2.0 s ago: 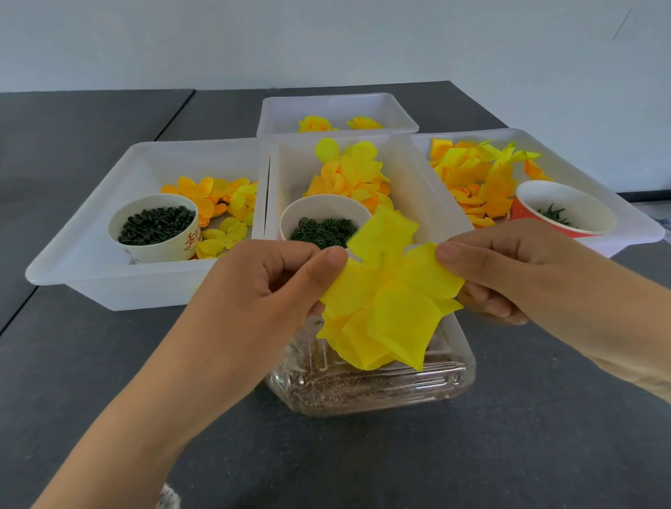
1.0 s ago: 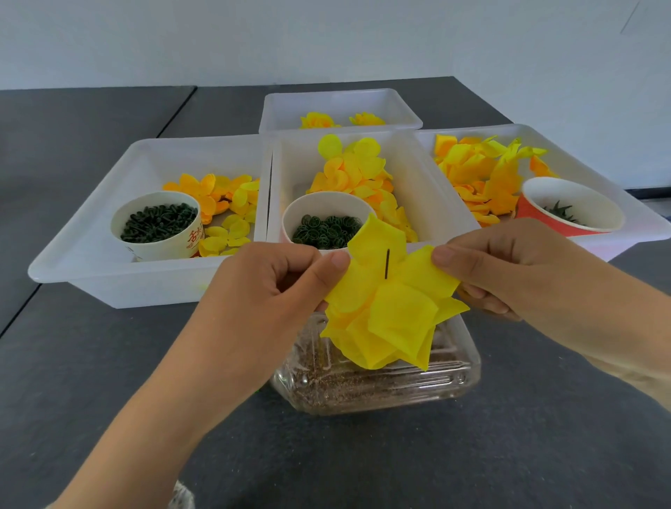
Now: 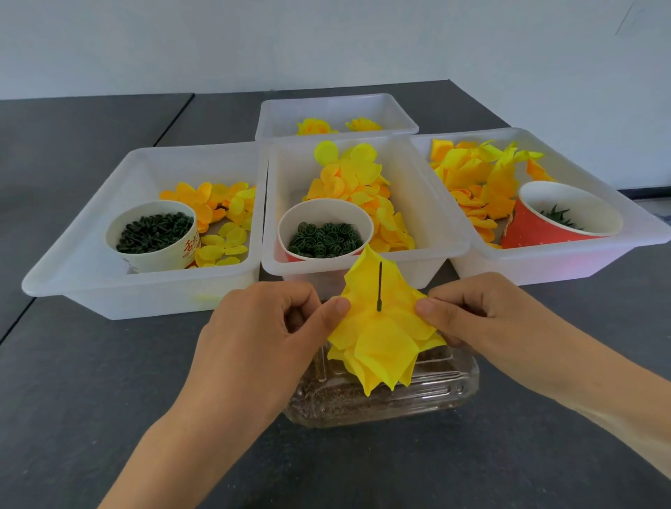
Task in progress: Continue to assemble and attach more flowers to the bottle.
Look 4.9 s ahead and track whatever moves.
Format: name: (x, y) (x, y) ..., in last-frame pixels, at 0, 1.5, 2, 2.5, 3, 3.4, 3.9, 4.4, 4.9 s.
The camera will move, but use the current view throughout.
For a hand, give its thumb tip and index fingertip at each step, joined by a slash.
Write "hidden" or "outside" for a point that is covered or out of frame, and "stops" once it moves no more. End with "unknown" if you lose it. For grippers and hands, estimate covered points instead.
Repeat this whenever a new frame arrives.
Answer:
yellow fabric rose: (383, 362) (388, 337) (390, 335) (390, 337) (390, 341) (387, 341) (390, 338) (391, 337) (384, 345)
large pointed yellow petal layer: (382, 313) (393, 318) (394, 317) (392, 318) (392, 321) (390, 327) (391, 324) (395, 328) (380, 335)
green star-shaped calyx: hidden hidden (555, 215) (540, 126) (384, 258) (376, 270) (378, 274) (382, 300) (374, 311)
left hand: (347, 297)/(326, 332) (401, 323)/(396, 295) (403, 326)/(396, 304) (393, 321)/(380, 272) (390, 321)/(377, 268) (389, 316)/(377, 266) (392, 315)/(374, 258) (387, 317)/(371, 257) (373, 330)/(367, 273)
right hand: (413, 305)/(426, 342) (538, 226)/(536, 228) (567, 203)/(558, 209) (557, 115)/(557, 109) (399, 240)/(393, 242) (394, 246)/(388, 253) (400, 254)/(395, 258) (393, 284)/(384, 281) (361, 311)/(373, 311)

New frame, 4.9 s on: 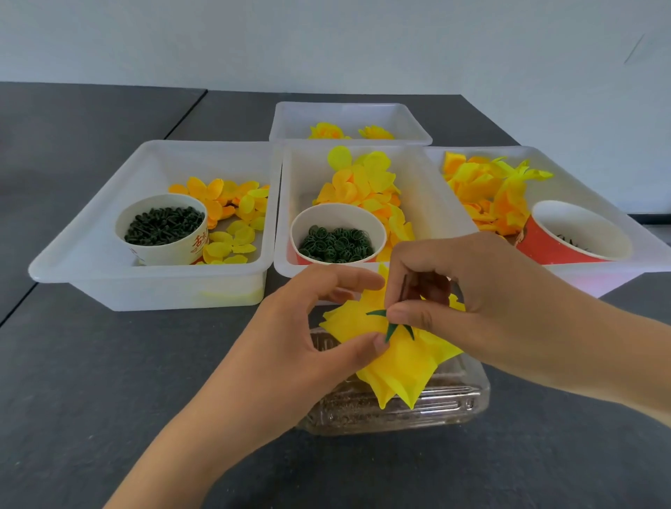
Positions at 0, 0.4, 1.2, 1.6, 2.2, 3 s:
yellow fabric rose: (398, 357) (397, 360) (387, 357) (384, 358) (382, 350) hidden
large pointed yellow petal layer: (398, 346) (397, 349) (375, 342) (373, 342) (371, 337) hidden
green star-shaped calyx: (394, 321) (391, 329) (389, 335) (386, 333) (386, 324) hidden
left hand: (391, 341)/(387, 282) (387, 345)/(387, 289) (304, 336)/(334, 327) (313, 303)/(341, 298) (337, 302)/(349, 297) unknown
right hand: (380, 321)/(393, 321) (374, 329)/(393, 326) (368, 332)/(386, 333) (374, 329)/(347, 320) (372, 335)/(374, 318) unknown

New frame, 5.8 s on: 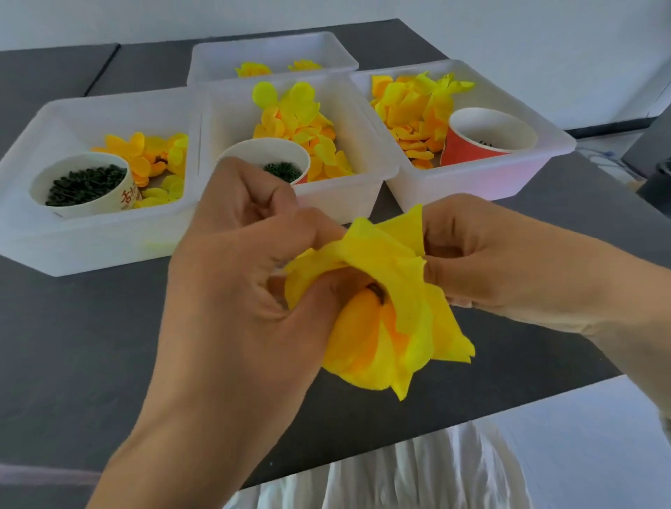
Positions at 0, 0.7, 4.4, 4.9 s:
yellow fabric rose: (383, 306) (375, 294) (395, 366) (393, 308)
left hand: (366, 275)/(350, 248) (353, 259)/(342, 260) unknown
right hand: (378, 275)/(369, 296) (357, 270)/(352, 271) (368, 298)/(348, 307) (363, 260)/(375, 265)

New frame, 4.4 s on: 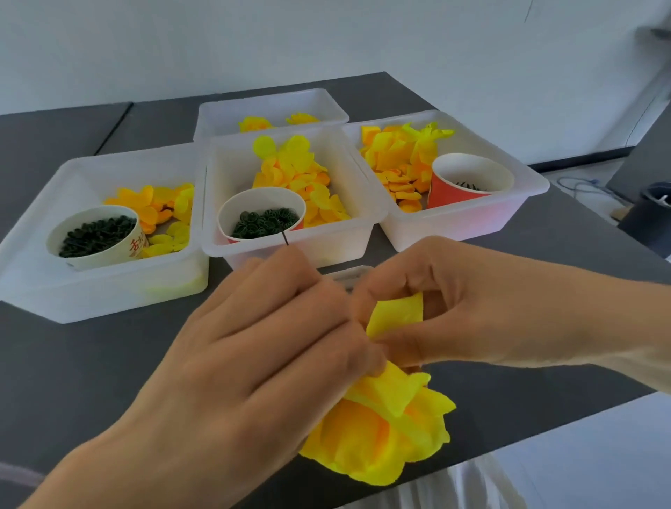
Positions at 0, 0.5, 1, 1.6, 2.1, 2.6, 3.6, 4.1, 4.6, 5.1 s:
yellow fabric rose: (383, 409) (378, 354) (383, 330) (356, 292) (384, 262) (404, 292) (414, 314) (413, 317) (406, 318) (411, 323)
right hand: (356, 345)/(339, 353) (349, 313)/(360, 316) (374, 294)/(370, 300) (385, 263)/(370, 194) (478, 248)/(413, 192) (481, 251)/(478, 215) (405, 343)/(415, 293) (407, 339)/(394, 267) (418, 323)/(404, 271) (414, 336)/(411, 293)

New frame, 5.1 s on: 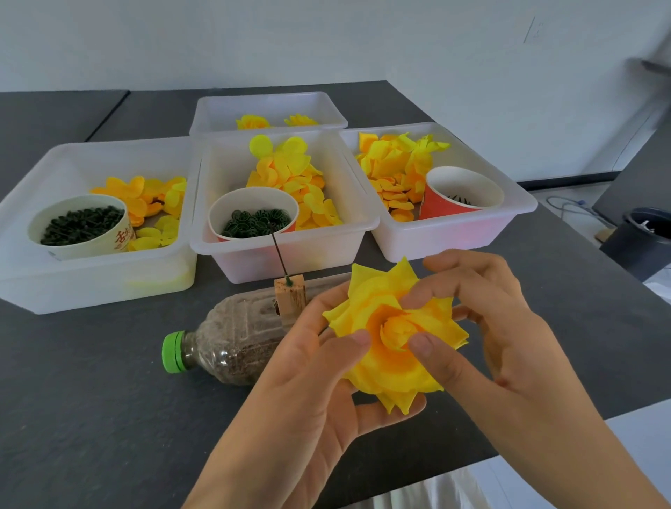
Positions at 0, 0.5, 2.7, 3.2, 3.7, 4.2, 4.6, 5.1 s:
yellow fabric rose: (395, 332) (400, 329) (269, 107) stops
left hand: (394, 340)/(394, 290) (419, 368)/(392, 276) (216, 332)/(166, 299) unknown
right hand: (397, 345)/(396, 302) (452, 328)/(445, 270) (328, 151)/(324, 163) (305, 242)/(293, 238) (318, 298)/(307, 291) (314, 268)/(305, 307) (309, 274)/(307, 311) (320, 296)/(307, 314)

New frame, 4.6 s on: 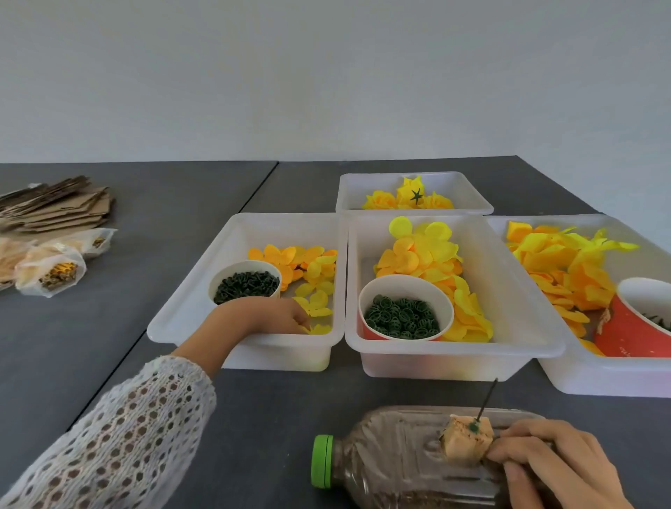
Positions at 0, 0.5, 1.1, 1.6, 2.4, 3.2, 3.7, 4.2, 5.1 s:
small green plastic stem piece: hidden hidden (241, 280) (298, 305) (479, 384) (466, 396) (467, 421) stops
left hand: (308, 335)/(304, 337) (256, 292)/(247, 282) (247, 275)/(246, 276) (310, 237)/(312, 245) (531, 375)/(533, 375) (514, 393)/(514, 391) (459, 400)/(475, 375) unknown
right hand: (516, 436)/(482, 460) (483, 430)/(481, 465) (511, 434)/(486, 454) (511, 445)/(484, 453) (511, 447)/(488, 457) (525, 428)/(485, 454) (511, 430)/(487, 466) unknown

